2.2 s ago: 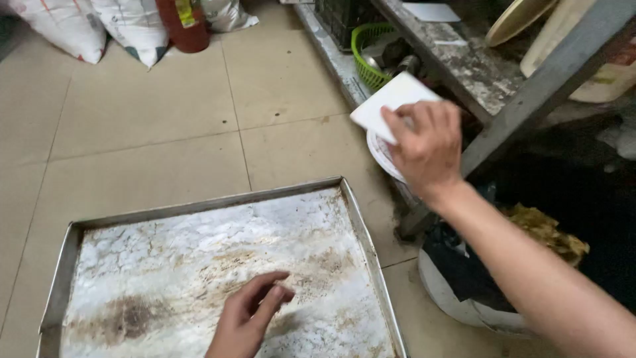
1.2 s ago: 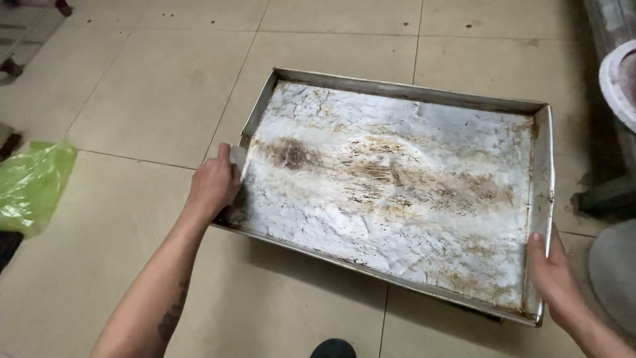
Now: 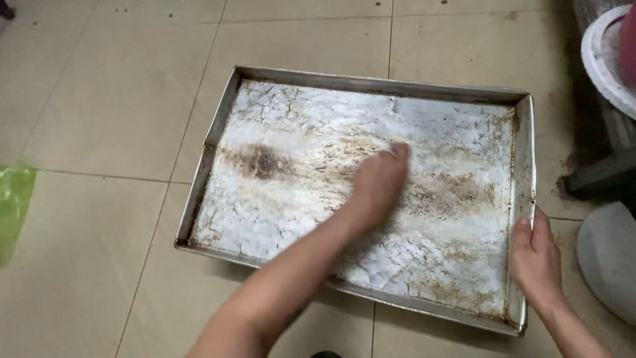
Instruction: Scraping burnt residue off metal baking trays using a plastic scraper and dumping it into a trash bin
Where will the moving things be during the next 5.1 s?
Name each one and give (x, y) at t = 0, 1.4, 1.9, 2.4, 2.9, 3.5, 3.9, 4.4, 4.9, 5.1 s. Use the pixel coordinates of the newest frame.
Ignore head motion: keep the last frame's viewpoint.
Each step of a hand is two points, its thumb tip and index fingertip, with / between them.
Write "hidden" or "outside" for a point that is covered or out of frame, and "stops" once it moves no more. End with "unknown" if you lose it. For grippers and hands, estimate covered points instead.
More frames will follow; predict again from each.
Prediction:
white plastic scraper: (397, 164) (394, 111) (326, 77) (416, 96) (497, 105) (460, 138) (465, 253) (440, 204) (367, 150) (468, 224)
deep scratched metal baking tray: (360, 189) (357, 174) (378, 169) (375, 175) (375, 165) (387, 176) (377, 183) (366, 180) stops
left hand: (384, 164)/(389, 145) (397, 110)/(393, 109) (319, 89)/(319, 90) (411, 106)/(419, 94) (487, 104)/(503, 108) (458, 141)/(469, 138) (460, 250)/(470, 248) (441, 208)/(441, 191) (366, 151)/(362, 145) (464, 231)/(459, 220)
right hand: (524, 223)/(527, 206) (518, 216)/(520, 199) (525, 222)/(527, 203) (518, 220)/(520, 203) (514, 218)/(516, 200) (521, 224)/(524, 205) (514, 227)/(515, 213) (500, 255)/(500, 235) (492, 252)/(491, 232) (495, 252)/(495, 234)

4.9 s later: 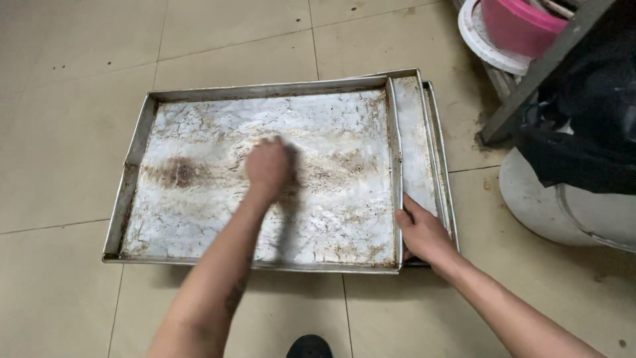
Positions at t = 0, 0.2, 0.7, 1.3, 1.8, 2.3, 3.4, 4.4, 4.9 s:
white plastic scraper: (281, 151) (379, 197) (242, 226) (375, 211) (375, 205) (382, 200) outside outside (628, 81)
deep scratched metal baking tray: (262, 174) (262, 177) (262, 181) (264, 180) (267, 182) (283, 182) (410, 149) stops
left hand: (279, 151)/(278, 148) (376, 204)/(371, 195) (251, 220)/(221, 206) (380, 218)/(370, 195) (380, 198)/(374, 180) (382, 194)/(374, 178) outside outside outside/(601, 46)
right hand: (396, 216)/(400, 199) (400, 215)/(404, 200) (399, 219)/(403, 222) (401, 218)/(403, 222) (423, 194)/(404, 215) (476, 166)/(415, 199) outside outside outside

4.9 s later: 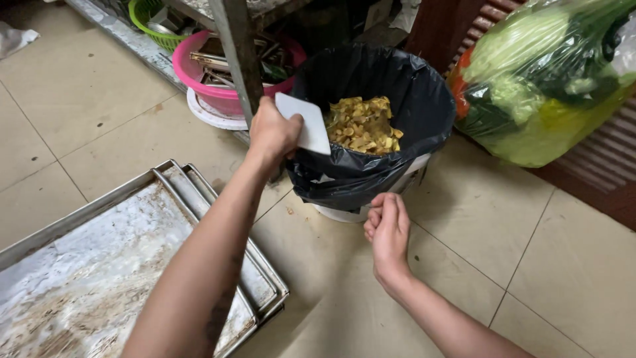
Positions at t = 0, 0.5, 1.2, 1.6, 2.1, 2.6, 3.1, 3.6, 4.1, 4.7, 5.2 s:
white plastic scraper: (303, 123) (186, 234) outside outside outside outside outside outside outside (188, 299) outside
deep scratched metal baking tray: (99, 283) (99, 283) outside outside outside outside outside stops
shallow baking tray with burnt spots: (248, 271) (248, 271) (248, 271) (248, 271) (248, 271) (248, 271) (248, 271) outside outside (74, 340) (72, 337)
left hand: (303, 121)/(278, 108) (179, 228)/(167, 221) outside outside outside outside outside outside outside (181, 321)/(174, 302) outside
right hand: (391, 196)/(374, 203) (261, 262)/(267, 263) (243, 276)/(266, 257) unknown

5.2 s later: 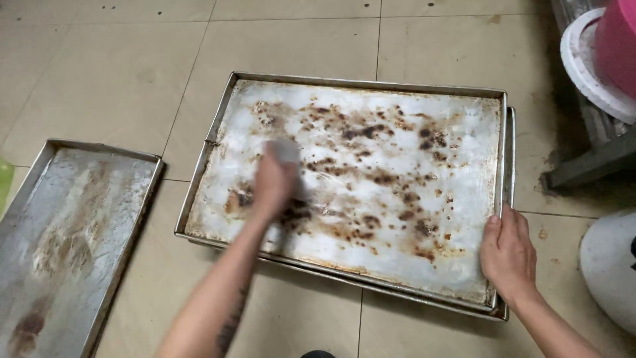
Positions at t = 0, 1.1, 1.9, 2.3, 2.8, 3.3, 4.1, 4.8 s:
white plastic scraper: (284, 163) (420, 139) (485, 113) (464, 242) (412, 231) (297, 228) (431, 255) outside
shallow baking tray with burnt spots: (346, 182) (350, 181) (366, 166) (373, 187) (343, 199) (340, 208) (350, 198) (446, 225)
left hand: (289, 166)/(282, 148) (414, 138)/(413, 131) (475, 109)/(483, 107) (459, 243)/(480, 236) (400, 238)/(412, 218) (308, 231)/(293, 199) (441, 255)/(426, 225) outside
right hand: (495, 221)/(503, 208) (497, 227)/(503, 216) (500, 223)/(496, 208) (504, 230)/(495, 217) (454, 238)/(456, 223) (450, 275)/(450, 252) (462, 267)/(457, 249) outside

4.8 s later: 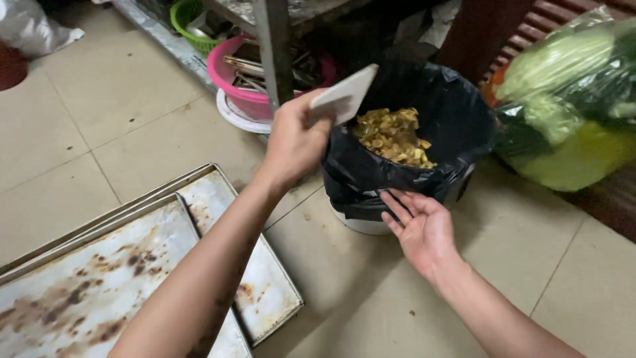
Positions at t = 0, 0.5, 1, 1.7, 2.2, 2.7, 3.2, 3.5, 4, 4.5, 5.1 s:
white plastic scraper: (343, 95) (376, 174) outside outside outside outside outside outside outside (156, 353) outside
shallow baking tray with burnt spots: (99, 298) (99, 298) (73, 356) outside outside outside stops
baking tray with burnt streaks: (248, 264) (248, 264) (248, 264) (248, 264) (248, 264) (248, 264) (248, 264) (248, 264) (146, 305) (194, 285) (197, 290)
left hand: (330, 123)/(343, 100) (358, 184)/(392, 181) outside outside outside outside outside outside outside outside/(140, 353) outside
right hand: (414, 201)/(406, 190) (391, 222)/(382, 213) (247, 302)/(256, 287) (51, 260)/(75, 274) outside outside (30, 263)/(41, 269) (207, 248)/(216, 234) (272, 228)/(278, 211) (278, 227)/(285, 214) (280, 228)/(284, 215)

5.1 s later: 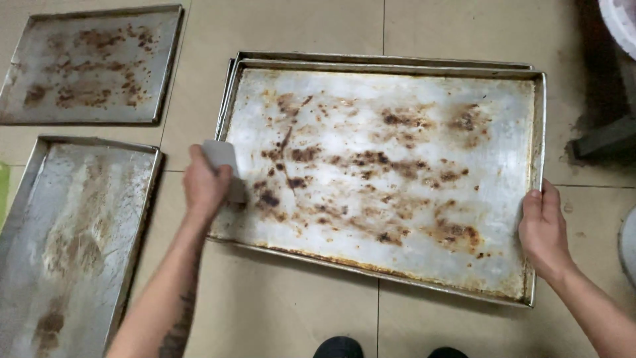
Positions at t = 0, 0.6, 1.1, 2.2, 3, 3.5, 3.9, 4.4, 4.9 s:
white plastic scraper: (223, 170) (244, 126) (469, 165) (240, 73) (241, 64) (458, 89) (357, 86) (508, 109) (506, 84)
baking tray with burnt streaks: (378, 174) (380, 173) (366, 169) (386, 162) (389, 162) (387, 164) (396, 159) (410, 153) (412, 159)
left hand: (229, 169)/(213, 153) (245, 124)/(243, 118) (453, 166)/(453, 155) (240, 86)/(234, 74) (242, 73)/(239, 73) (441, 96)/(442, 89) (367, 86)/(356, 85) (498, 118)/(516, 111) (498, 86)/(513, 88)
right hand: (535, 193)/(539, 179) (529, 197)/(531, 184) (523, 197)/(523, 184) (521, 202)/(519, 190) (519, 201)/(517, 188) (520, 201)/(514, 189) (516, 200)/(514, 183) (523, 194)/(508, 182) (529, 194)/(508, 181)

